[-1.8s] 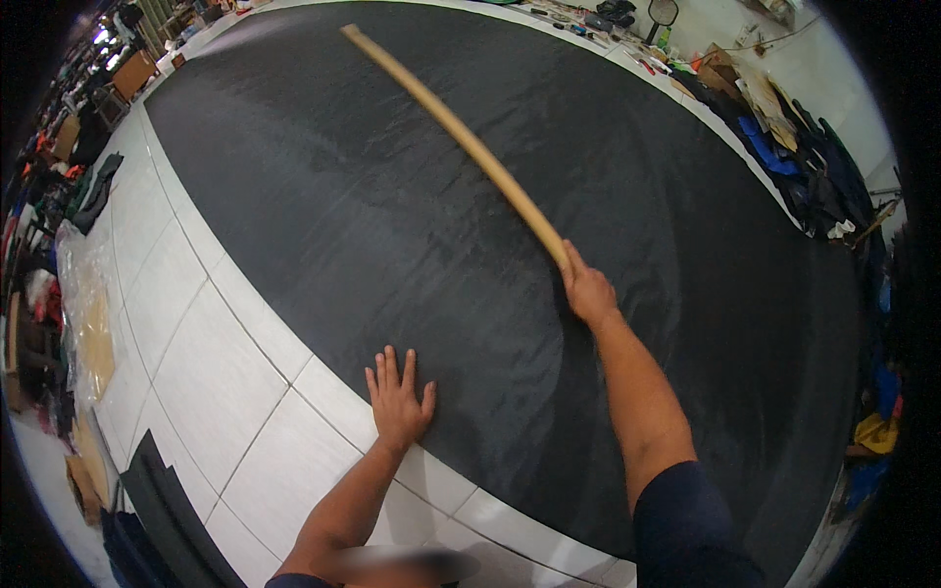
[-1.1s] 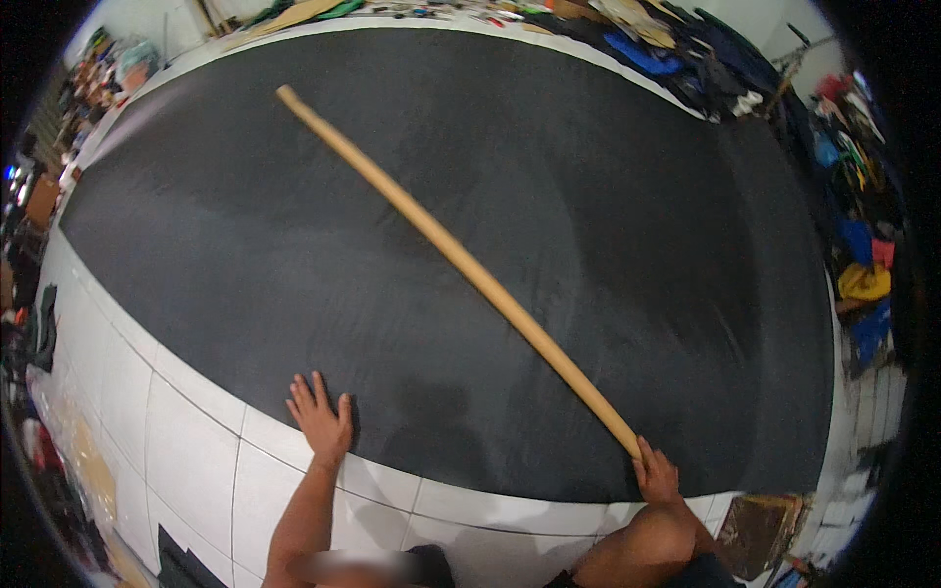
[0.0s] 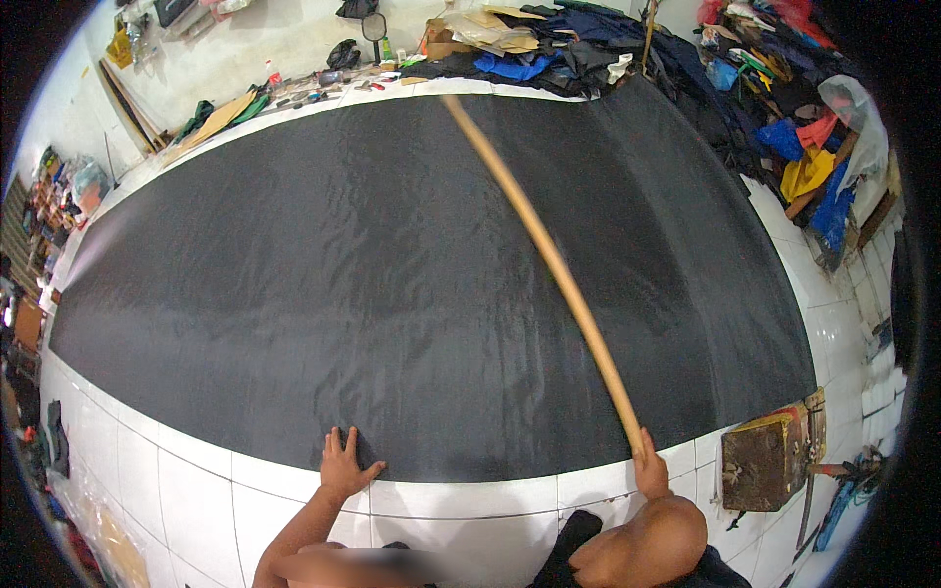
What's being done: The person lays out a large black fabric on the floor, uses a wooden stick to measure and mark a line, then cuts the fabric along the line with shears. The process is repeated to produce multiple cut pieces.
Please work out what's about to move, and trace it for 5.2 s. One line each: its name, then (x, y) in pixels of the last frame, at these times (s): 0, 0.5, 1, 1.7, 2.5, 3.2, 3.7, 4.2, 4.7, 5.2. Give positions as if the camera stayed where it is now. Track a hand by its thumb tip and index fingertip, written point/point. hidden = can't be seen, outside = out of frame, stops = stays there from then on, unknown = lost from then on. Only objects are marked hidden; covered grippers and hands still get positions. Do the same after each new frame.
long wooden stick: (559, 272) (511, 216) (254, 352) (537, 249) (228, 447) (230, 496) (224, 482) stops
large black-handled shears: hidden hidden hidden hidden hidden (628, 542) (662, 528) (656, 533) (586, 532) (563, 523)
left hand: (384, 466)/(351, 429) (341, 439)/(320, 420) (326, 425)/(293, 414) (326, 425)/(294, 414) (335, 503)/(317, 498) (280, 488)/(251, 499) (402, 471)/(411, 437) (533, 487)/(542, 468) (532, 484)/(532, 480) (537, 479)/(540, 474)
right hand: (637, 452)/(647, 429) (634, 398)/(643, 363) (437, 400)/(429, 375) (606, 411)/(618, 392) (415, 517)/(407, 487) (609, 404)/(614, 385) (633, 531)/(649, 525) (592, 554)/(603, 552) outside outside

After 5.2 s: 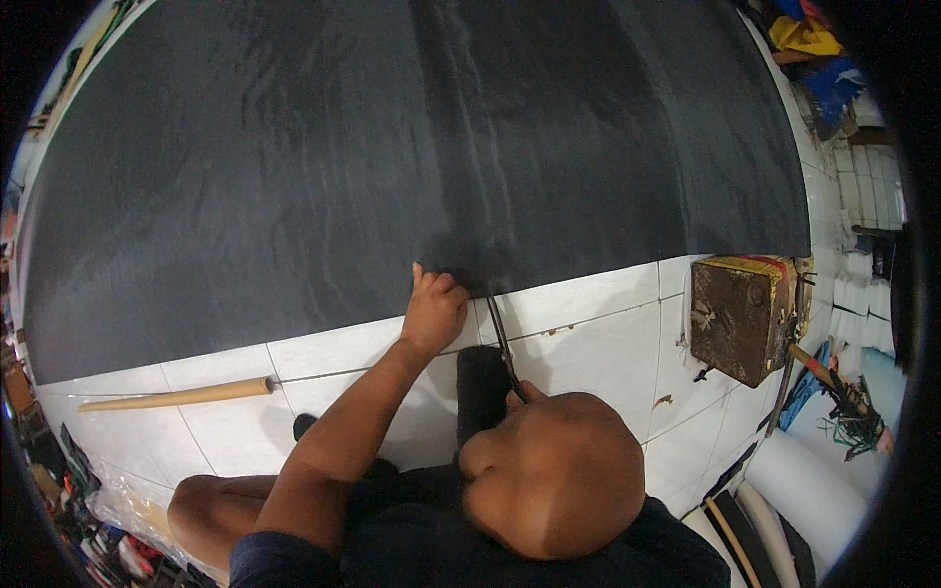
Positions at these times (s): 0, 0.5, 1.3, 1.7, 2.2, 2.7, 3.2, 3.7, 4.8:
large black-handled shears: (506, 353) (487, 342) (480, 334) (481, 332) (478, 321) (470, 275) (463, 235) (452, 196) (437, 81)
left hand: (461, 304)/(464, 297) (464, 303)/(465, 294) (464, 305)/(463, 299) (462, 305)/(462, 300) (458, 305)/(460, 299) (447, 322)/(456, 294) (444, 334)/(455, 294) (448, 336)/(455, 300) (464, 338)/(476, 302)
right hand: (518, 484)/(520, 479) (497, 480)/(501, 479) (478, 462)/(484, 465) (471, 433)/(479, 438) (466, 352)/(479, 361) (460, 309)/(472, 321) (451, 266)/(467, 285) (440, 227)/(454, 250) (414, 95)/(434, 126)

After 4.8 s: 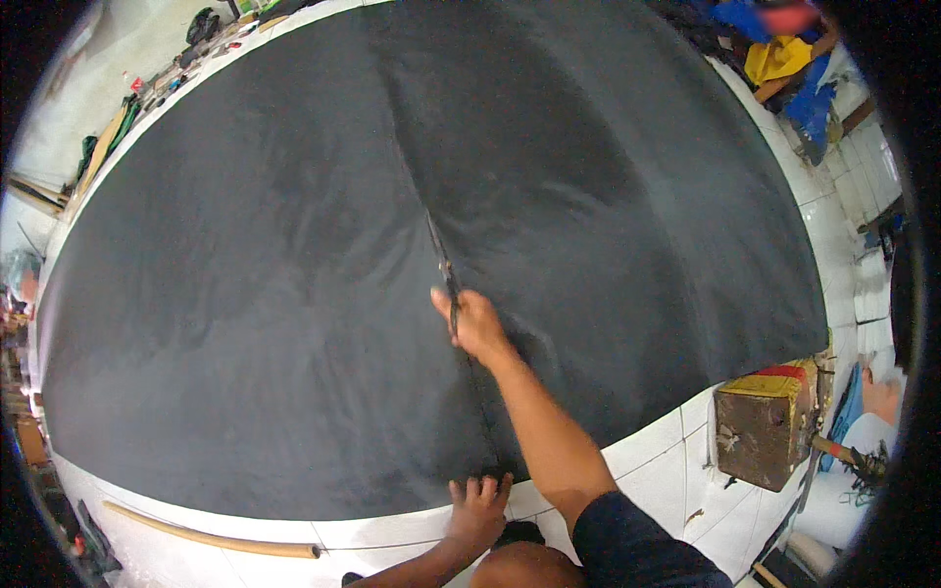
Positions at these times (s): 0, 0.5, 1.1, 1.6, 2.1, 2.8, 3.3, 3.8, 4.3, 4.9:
large black-handled shears: (447, 273) (409, 183) (383, 129) (391, 94) (384, 77) outside outside outside outside outside
left hand: (497, 509)/(506, 476) (498, 512)/(509, 480) (434, 261)/(392, 224) (445, 278)/(403, 240) (446, 298)/(405, 261) (447, 299)/(410, 270) (366, 91)/(349, 80) (374, 102)/(355, 88) (377, 111)/(358, 99) unknown
right hand: (426, 292)/(450, 319) (407, 210)/(425, 243) (401, 188)/(416, 218) (421, 193)/(430, 225) (400, 170)/(416, 191) (376, 86)/(394, 105) (375, 88)/(391, 106) (374, 58)/(387, 74) (363, 30)/(375, 43) (370, 21)/(382, 31)

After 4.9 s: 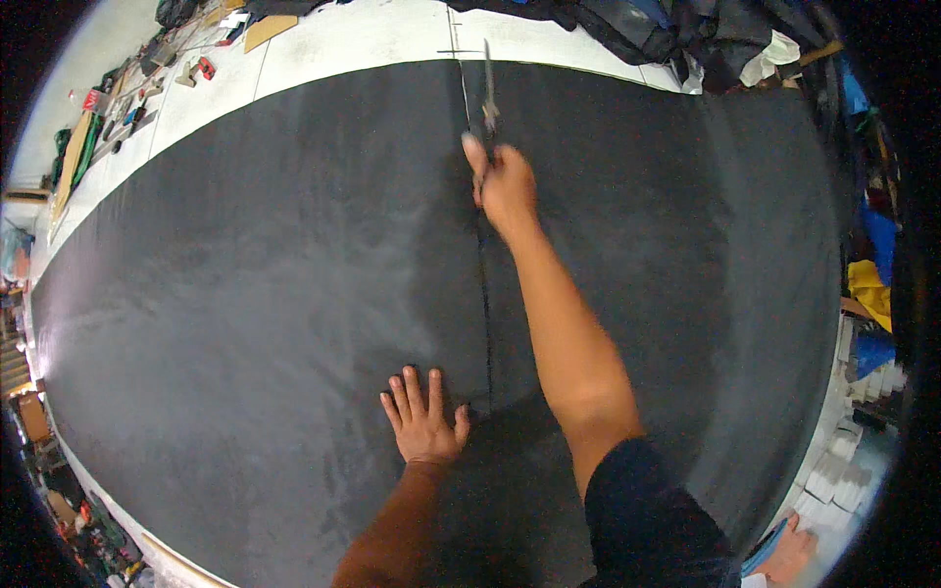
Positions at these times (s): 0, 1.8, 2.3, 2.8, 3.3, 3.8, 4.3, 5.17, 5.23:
large black-handled shears: (490, 112) outside outside outside outside hidden hidden hidden hidden
large black fabric sheet: (654, 301) (654, 301) (654, 301) (654, 301) (688, 517) (739, 581) hidden hidden hidden
right hand: (458, 151)/(478, 180) outside outside outside/(526, 584) outside outside outside unknown

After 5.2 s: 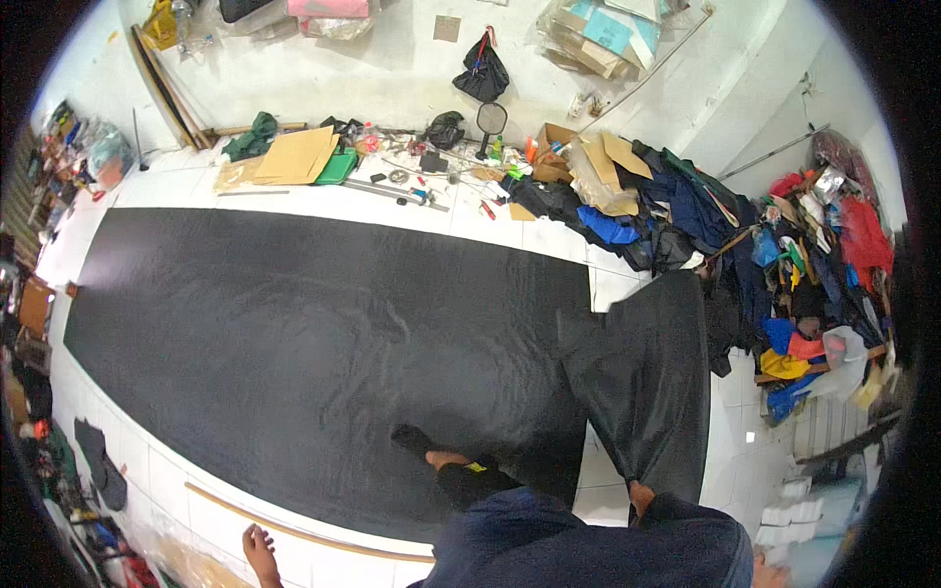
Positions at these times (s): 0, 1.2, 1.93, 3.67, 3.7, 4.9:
large black fabric sheet: (640, 372) (352, 307) (181, 249) (77, 206) (76, 202) (25, 254)
left hand: (248, 541)/(251, 540) (60, 356)/(67, 360) (39, 299)/(41, 303) (49, 239)/(50, 242) (51, 234)/(51, 237) (47, 223)/(49, 224)
right hand: (614, 492)/(620, 491) (224, 385)/(243, 400) (119, 313)/(131, 315) (59, 245)/(60, 252) (59, 244)/(60, 251) (18, 274)/(18, 275)

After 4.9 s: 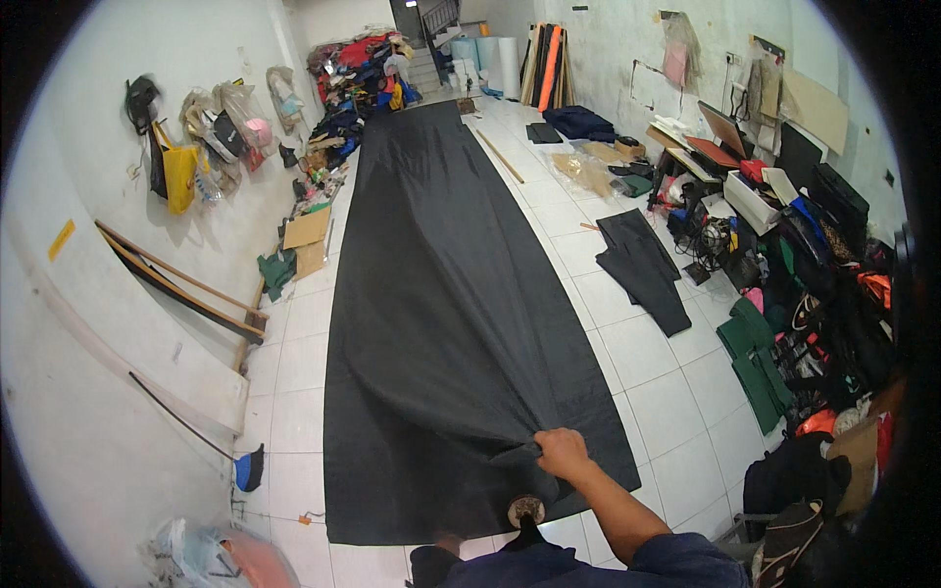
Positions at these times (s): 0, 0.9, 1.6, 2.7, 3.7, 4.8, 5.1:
large black fabric sheet: (448, 272) (484, 355) (513, 373) (509, 416) (505, 435) (485, 433) (471, 445)
left hand: (381, 585)/(382, 585) (425, 539)/(425, 541) (497, 447)/(501, 454) (436, 460)/(435, 453) (415, 524)/(431, 520) (395, 508)/(390, 504) (405, 540)/(394, 539)
right hand: (554, 452)/(555, 443) (593, 466)/(594, 455) (627, 454)/(631, 451) (626, 474)/(628, 465) (584, 516)/(585, 507) (643, 487)/(642, 475) (654, 482)/(658, 474)

